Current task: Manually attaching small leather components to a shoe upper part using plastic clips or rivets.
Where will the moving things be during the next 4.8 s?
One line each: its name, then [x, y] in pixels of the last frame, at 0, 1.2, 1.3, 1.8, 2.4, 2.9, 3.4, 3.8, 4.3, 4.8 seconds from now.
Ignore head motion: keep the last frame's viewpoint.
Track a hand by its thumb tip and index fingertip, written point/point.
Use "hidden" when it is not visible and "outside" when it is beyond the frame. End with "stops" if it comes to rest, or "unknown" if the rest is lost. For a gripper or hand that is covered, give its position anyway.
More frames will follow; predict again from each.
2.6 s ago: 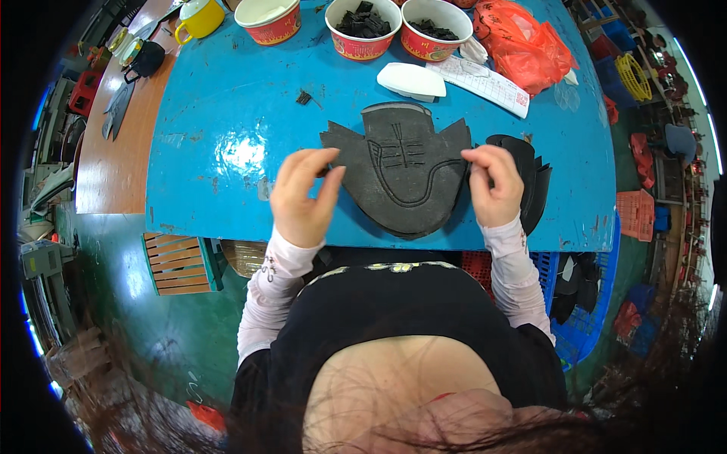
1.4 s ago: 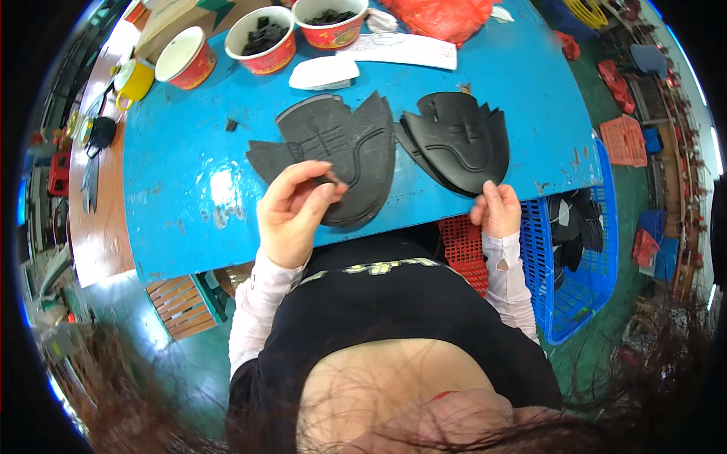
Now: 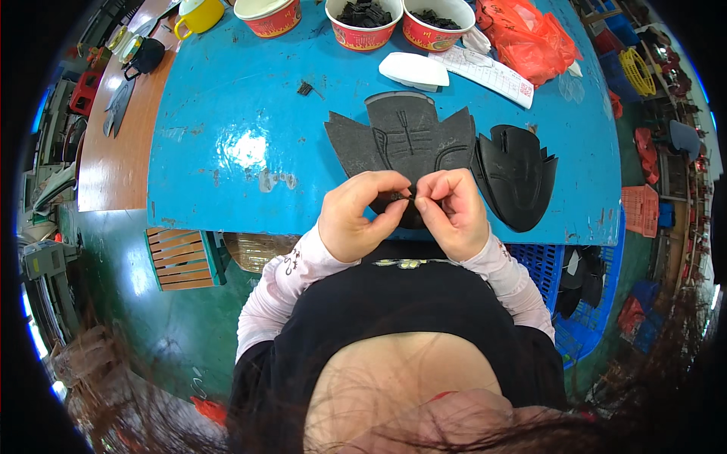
small black leather strip block: [396, 195] hidden hidden [400, 172] [381, 196] [380, 182] [379, 168] [381, 170] hidden hidden
left hand: [397, 203]/[402, 185] [402, 177]/[416, 153] [401, 175]/[416, 150] [393, 181]/[397, 156] [390, 203]/[393, 179] [372, 183]/[380, 168] [386, 176]/[376, 147] [389, 180]/[383, 154] [363, 176]/[378, 161] [381, 179]/[393, 153]
right hand: [418, 206]/[434, 193] [447, 158]/[437, 148] [450, 160]/[437, 148] [412, 182]/[419, 166] [417, 196]/[434, 187] [418, 152]/[417, 151] [416, 151]/[435, 145] [410, 164]/[434, 161] [416, 151]/[420, 149] [432, 149]/[425, 145]

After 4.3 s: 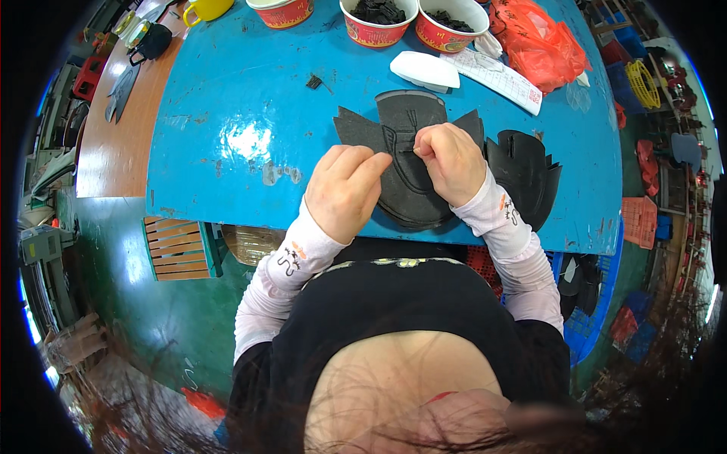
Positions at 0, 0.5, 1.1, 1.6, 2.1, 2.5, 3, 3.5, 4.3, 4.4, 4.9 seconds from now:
small black leather strip block: hidden hidden hidden [385, 182] [339, 128] [316, 91] [341, 98] stops
black leather strip block: hidden hidden hidden hidden hidden hidden hidden hidden hidden outside [395, 144]
left hand: [370, 174]/[387, 159] [388, 178]/[402, 153] [371, 172]/[369, 157] [381, 195]/[383, 172] [333, 138]/[330, 123] [313, 96]/[307, 90] [336, 103]/[335, 94] [319, 88]/[323, 75] [300, 81]/[301, 61] [300, 80]/[302, 60] [394, 151]/[399, 122]
right hand: [424, 152]/[428, 150] [441, 150]/[434, 146] [443, 164]/[439, 147] [400, 187]/[403, 177] [427, 167]/[439, 132] [432, 155]/[433, 129] [387, 27]/[388, 22] outside [389, 8]/[393, 0] outside [400, 165]/[398, 141]

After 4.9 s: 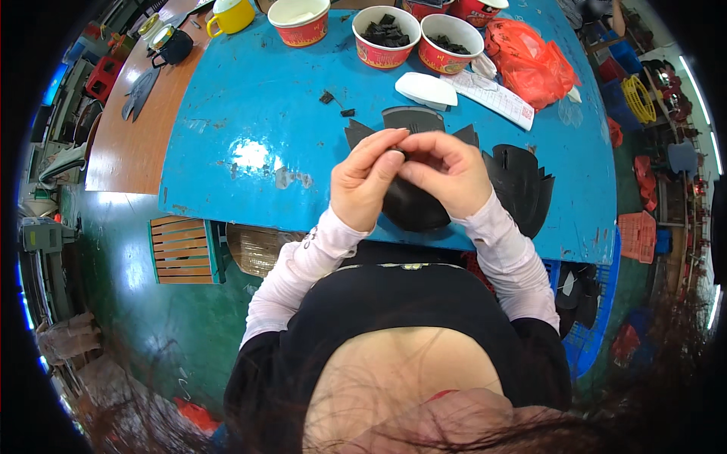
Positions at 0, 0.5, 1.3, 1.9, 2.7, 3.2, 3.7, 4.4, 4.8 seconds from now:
black leather strip block: [399, 152] [408, 188] [403, 204] hidden hidden [374, 153] [376, 157] [379, 162] hidden
left hand: [398, 157]/[402, 133] [420, 199]/[421, 173] [412, 207]/[411, 181] [398, 175]/[411, 159] [400, 165]/[422, 151] [396, 147]/[398, 131] [384, 161]/[387, 149] [382, 167]/[386, 151] [380, 171]/[391, 155]
right hand: [403, 171]/[401, 150] [425, 190]/[429, 180] [431, 207]/[444, 198] [443, 156]/[447, 149] [443, 159]/[438, 154] [441, 151]/[445, 145] [398, 175]/[407, 165] [457, 151]/[468, 147] [441, 147]/[444, 140]

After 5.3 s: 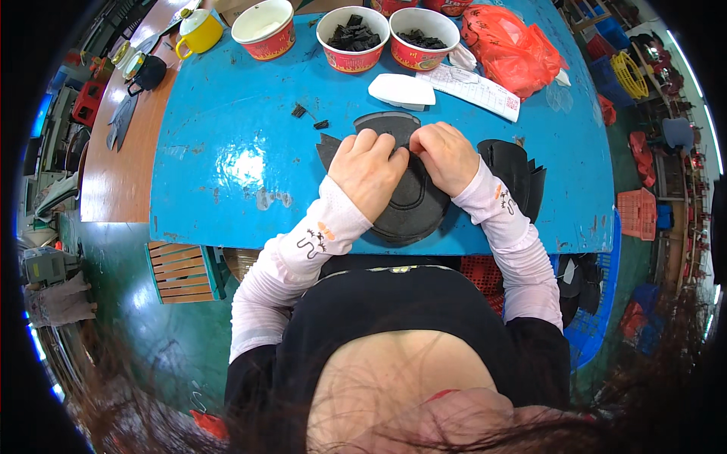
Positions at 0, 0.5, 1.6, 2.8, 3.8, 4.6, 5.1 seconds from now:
left hand: [390, 169]/[402, 153] [390, 169]/[402, 154] [384, 193]/[386, 172] [381, 194]/[393, 186] [306, 124]/[307, 113] unknown
right hand: [419, 150]/[418, 145] [428, 159]/[418, 152] [400, 192]/[403, 176] [431, 196]/[450, 187] [417, 154]/[429, 145] [424, 154]/[434, 138] [579, 274]/[573, 263]

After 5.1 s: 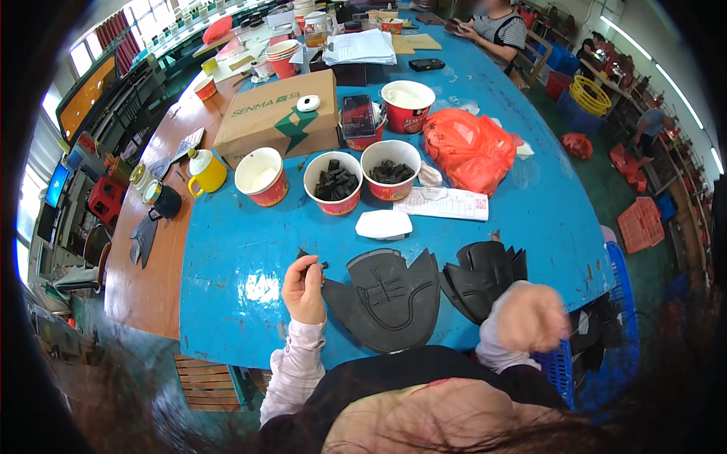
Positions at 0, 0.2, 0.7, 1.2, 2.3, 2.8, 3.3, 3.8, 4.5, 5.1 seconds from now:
left hand: [313, 265]/[313, 256] [310, 267]/[309, 259] [309, 266]/[310, 258] [310, 265]/[310, 256] [362, 316]/[366, 306] [364, 305]/[369, 290] [363, 304]/[367, 289] [381, 342]/[378, 322] [352, 321]/[355, 313] [367, 315]/[371, 300]
right hand: [555, 338]/[547, 332] [399, 296]/[399, 284] [393, 300]/[395, 288] [396, 298]/[397, 285] [387, 287]/[388, 282] [386, 285]/[384, 282] [399, 289]/[385, 285] [391, 335]/[391, 326] [395, 293]/[400, 288] [390, 291]/[386, 290]

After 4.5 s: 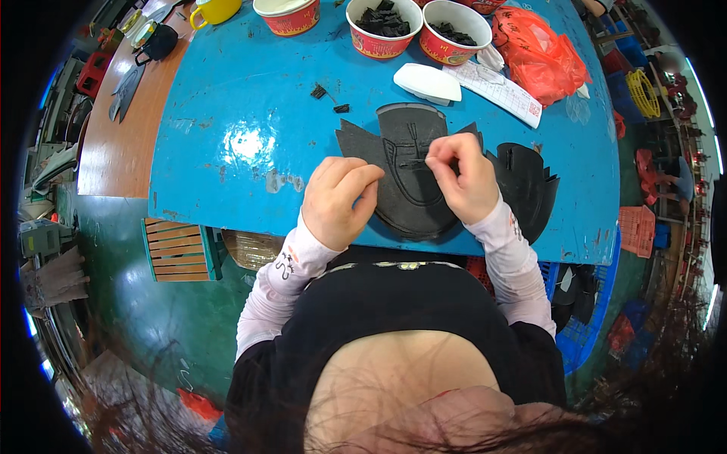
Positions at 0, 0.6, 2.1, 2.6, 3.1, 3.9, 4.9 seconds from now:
black leather strip block: hidden hidden [337, 172] hidden hidden hidden [308, 131]
left hand: [369, 182]/[377, 172] [387, 179]/[398, 162] [349, 169]/[352, 154] [374, 194]/[383, 183] [407, 213]/[420, 201] [412, 188]/[425, 167] [313, 121]/[323, 106]
right hand: [430, 162]/[440, 157] [421, 158]/[420, 155] [455, 198]/[441, 178] [426, 274]/[423, 248] [453, 167]/[460, 160] [451, 172]/[443, 162] [445, 174]/[440, 170]

